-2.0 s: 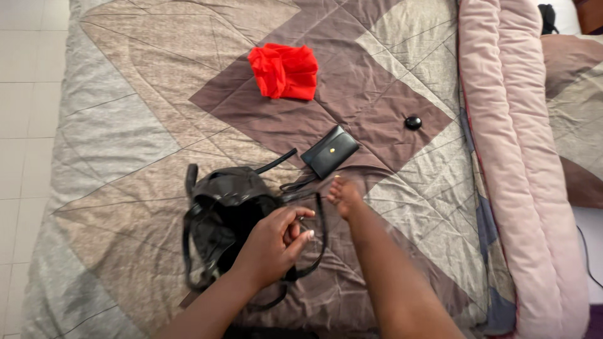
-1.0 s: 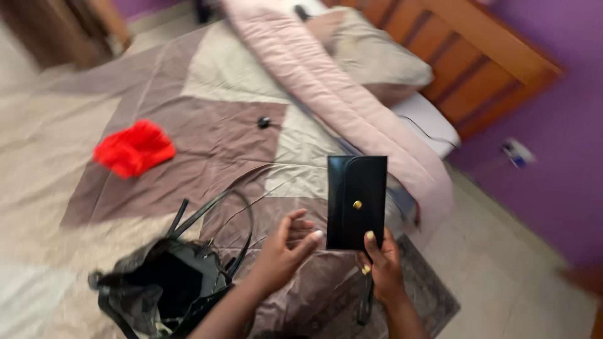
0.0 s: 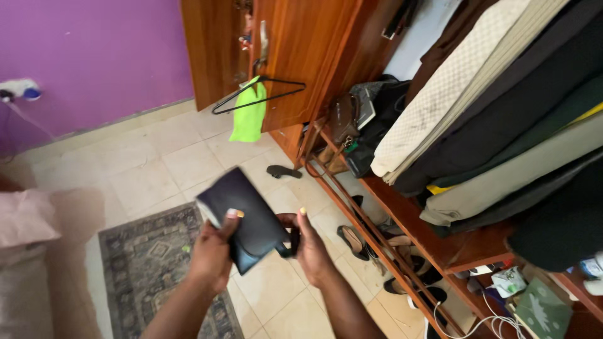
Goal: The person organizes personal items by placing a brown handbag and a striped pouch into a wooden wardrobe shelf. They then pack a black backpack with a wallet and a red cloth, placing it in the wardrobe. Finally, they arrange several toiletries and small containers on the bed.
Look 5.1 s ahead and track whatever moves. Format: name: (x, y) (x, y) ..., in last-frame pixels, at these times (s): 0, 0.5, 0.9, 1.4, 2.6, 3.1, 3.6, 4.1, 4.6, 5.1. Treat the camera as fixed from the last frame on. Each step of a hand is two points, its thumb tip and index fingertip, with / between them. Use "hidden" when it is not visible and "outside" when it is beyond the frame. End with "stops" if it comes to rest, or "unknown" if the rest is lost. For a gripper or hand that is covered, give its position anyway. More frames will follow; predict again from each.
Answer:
black wallet with gold clasp: (241, 219) (366, 145) (409, 118) (435, 72) (447, 147) hidden hidden hidden hidden hidden
left hand: (233, 212)/(235, 209) (351, 138)/(350, 142) (383, 126)/(376, 121) (436, 123)/(437, 109) (415, 129)/(428, 127) (409, 137)/(422, 134) (414, 136)/(424, 133) (374, 101)/(379, 90) (246, 154)/(243, 149) outside
right hand: (303, 211)/(276, 219) (367, 144)/(367, 143) (411, 122)/(410, 118) (435, 79)/(442, 71) (466, 144)/(462, 139) (418, 156)/(421, 153) (407, 148)/(411, 144) (372, 107)/(384, 88) (257, 153)/(248, 135) outside

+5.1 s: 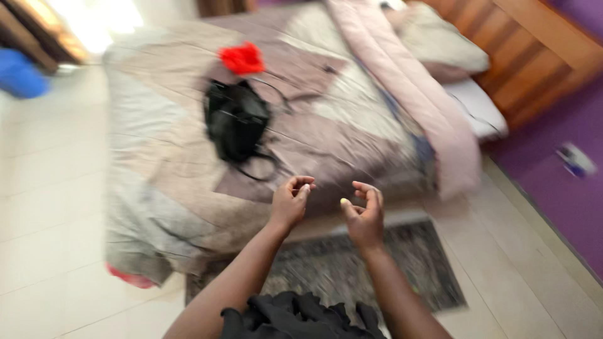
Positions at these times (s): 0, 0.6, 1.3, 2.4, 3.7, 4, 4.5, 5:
red cloth: (242, 58) (242, 58) (242, 58) (242, 58) (181, 79) (202, 79) (278, 101) (326, 110)
black leather drawstring bag: (237, 121) (237, 121) (258, 126) (257, 108) (251, 103) stops
left hand: (306, 187)/(311, 182) (243, 133)/(244, 131) (264, 133)/(250, 133) (247, 123)/(236, 117) (160, 80)/(163, 86) (190, 89)/(184, 85) (243, 137)/(245, 111) (298, 85)/(293, 78)
right hand: (344, 201)/(354, 183) (300, 121)/(306, 112) (276, 140)/(280, 137) (291, 93)/(295, 87) (235, 89)/(234, 98) (227, 83)/(228, 68) (286, 89)/(273, 89) (314, 94)/(306, 92)

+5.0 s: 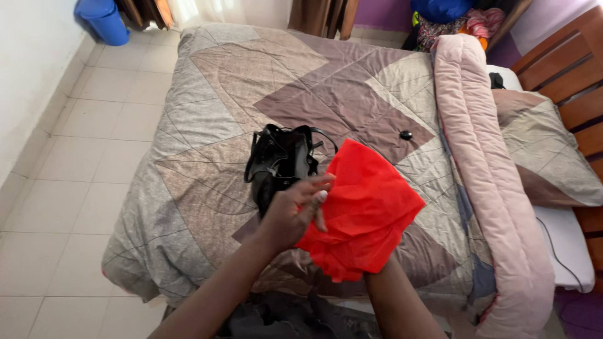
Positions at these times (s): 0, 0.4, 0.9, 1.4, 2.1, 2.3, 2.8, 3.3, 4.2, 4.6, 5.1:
red cloth: (363, 212) (339, 197) (289, 168) (321, 121) (272, 152) (259, 134) (257, 99) stops
black leather drawstring bag: (283, 168) (283, 168) (283, 168) (298, 193) (292, 183) (283, 189) (284, 194) (283, 194) (279, 183) (280, 194) (274, 187)
left hand: (323, 197)/(326, 177) (324, 211)/(303, 186) (317, 192)/(307, 174) (294, 194)/(284, 190) (268, 188)/(263, 203) (261, 193)/(257, 199) (282, 192)/(279, 191) (281, 193)/(281, 189) (248, 195)/(242, 194) (271, 211)/(269, 215) (296, 195)/(299, 172)
right hand: (355, 188)/(348, 176) (359, 183)/(356, 172) (301, 205)/(309, 171) (350, 176)/(372, 163) (280, 222)/(285, 195) (281, 210)/(282, 198) (298, 195)/(300, 193) (296, 196)/(297, 193) (295, 181)/(289, 166) (314, 200)/(311, 183) (310, 188)/(308, 193)

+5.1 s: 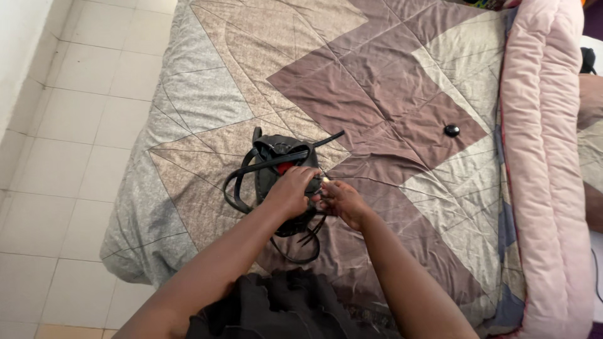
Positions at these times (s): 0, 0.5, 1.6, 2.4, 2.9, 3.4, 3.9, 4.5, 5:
black leather drawstring bag: (285, 183) (282, 175) (289, 177) (292, 178) (288, 166) (195, 199) outside hidden hidden
left hand: (310, 201)/(317, 173) (355, 182)/(356, 147) (304, 178)/(304, 170) (242, 195)/(233, 205) (301, 199)/(262, 160) (172, 183)/(157, 166) outside unknown
right hand: (326, 187)/(322, 193) (366, 159)/(361, 154) (442, 149)/(459, 146) (337, 211)/(345, 185) (289, 180)/(294, 178) (231, 183)/(221, 103) outside unknown

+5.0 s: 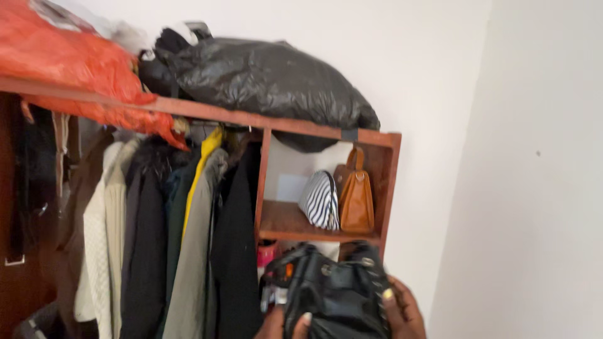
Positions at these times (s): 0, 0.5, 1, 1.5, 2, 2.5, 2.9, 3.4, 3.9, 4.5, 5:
black leather drawstring bag: (332, 294) (292, 174) (288, 161) (285, 168) (293, 169) (297, 163) (305, 165) (304, 174) (295, 178) (296, 166) (292, 169)
left hand: (305, 314)/(286, 296) (289, 168)/(277, 166) (294, 160)/(285, 158) (282, 179)/(263, 170) (288, 200)/(271, 184) (278, 211)/(279, 188) (270, 210)/(265, 203) (290, 203)/(282, 187) (282, 207)/(275, 188) (289, 200)/(272, 181) (292, 208)/(274, 188)
right hand: (390, 293)/(390, 280) (293, 220)/(323, 190) (286, 200)/(299, 176) (280, 193)/(293, 174) (289, 199)/(301, 181) (292, 198)/(301, 177) (315, 201)/(327, 178) (318, 186)/(316, 183) (303, 203)/(302, 185) (293, 187)/(294, 180) (290, 194)/(298, 179)

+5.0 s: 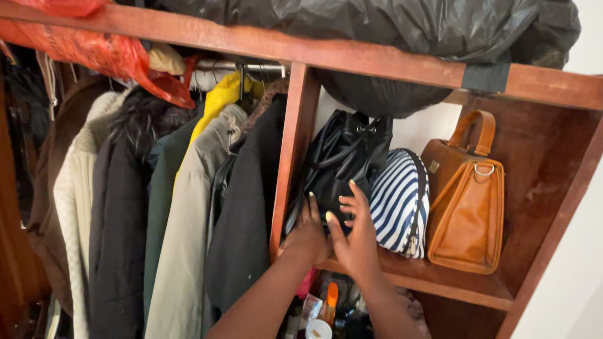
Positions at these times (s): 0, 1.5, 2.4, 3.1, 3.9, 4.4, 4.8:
black leather drawstring bag: (341, 169) (396, 218) (396, 218) hidden hidden hidden hidden
left hand: (338, 237)/(310, 195) outside outside outside unknown
right hand: (332, 219)/(351, 190) outside outside outside unknown

